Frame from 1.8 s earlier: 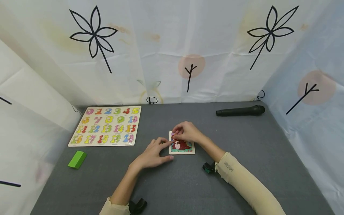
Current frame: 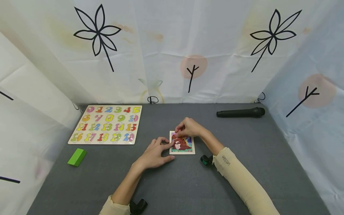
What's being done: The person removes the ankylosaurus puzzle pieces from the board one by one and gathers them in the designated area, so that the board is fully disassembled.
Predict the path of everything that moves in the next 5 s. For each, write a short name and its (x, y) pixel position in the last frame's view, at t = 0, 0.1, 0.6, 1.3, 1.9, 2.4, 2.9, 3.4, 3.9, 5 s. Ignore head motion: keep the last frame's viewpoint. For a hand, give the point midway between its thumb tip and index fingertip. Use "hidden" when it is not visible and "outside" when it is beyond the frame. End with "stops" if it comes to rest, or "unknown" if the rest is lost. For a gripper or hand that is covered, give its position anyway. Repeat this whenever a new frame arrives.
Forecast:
pink and red corner puzzle piece: (175, 136) (175, 136) (175, 136) (175, 136) (175, 135) (174, 132) (181, 131) (198, 131) (203, 132) hidden
right hand: (175, 136) (175, 136) (175, 135) (176, 136) (174, 136) (172, 133) (180, 130) (197, 130) (203, 131) (192, 131)

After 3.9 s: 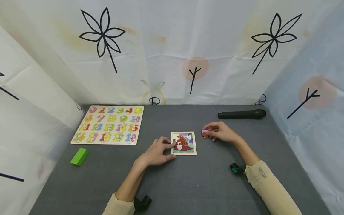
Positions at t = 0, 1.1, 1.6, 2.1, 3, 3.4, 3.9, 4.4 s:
purple and red spiky edge puzzle piece: (183, 137) (183, 137) (183, 137) (183, 136) (183, 136) (183, 135) (184, 134) (195, 133)
right hand: (205, 132) (193, 132) (182, 134) (179, 137) (179, 138) (179, 136) (181, 133) (193, 131)

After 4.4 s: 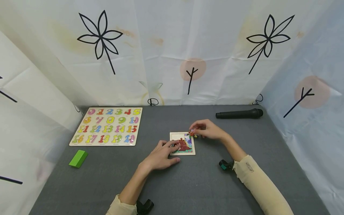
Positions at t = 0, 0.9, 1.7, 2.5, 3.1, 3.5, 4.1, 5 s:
purple and red spiky edge puzzle piece: (193, 133) (211, 132) (211, 133) hidden hidden hidden hidden hidden
right hand: (191, 131) (210, 131) (211, 132) (199, 133) (186, 137) stops

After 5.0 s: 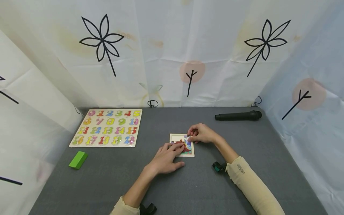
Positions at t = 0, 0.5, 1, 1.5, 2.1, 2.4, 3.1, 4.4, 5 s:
purple and blue corner puzzle piece: (188, 139) (187, 138) (189, 136) (202, 135) (218, 133) (220, 135) stops
right hand: (188, 140) (185, 139) (188, 135) (201, 133) (216, 132) (219, 134) (219, 134) (178, 141) (172, 145)

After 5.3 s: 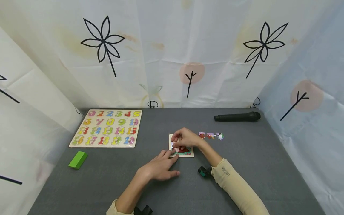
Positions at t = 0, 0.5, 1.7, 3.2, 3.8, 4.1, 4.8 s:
red and blue edge puzzle piece: (174, 145) (175, 143) (197, 143) (203, 144) hidden hidden hidden
right hand: (171, 145) (172, 143) (195, 140) (197, 141) (183, 142) (179, 144) (178, 146)

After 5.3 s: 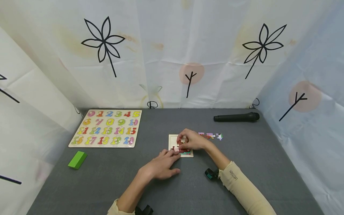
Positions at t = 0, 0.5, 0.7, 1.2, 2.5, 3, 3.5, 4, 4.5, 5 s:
red and white center puzzle piece: (181, 144) (180, 144) (180, 143) (181, 143) (210, 144) (211, 144) (210, 145) hidden hidden hidden
right hand: (178, 146) (177, 146) (177, 146) (180, 141) (208, 143) (208, 143) (206, 143) (193, 144) (183, 145) (183, 146)

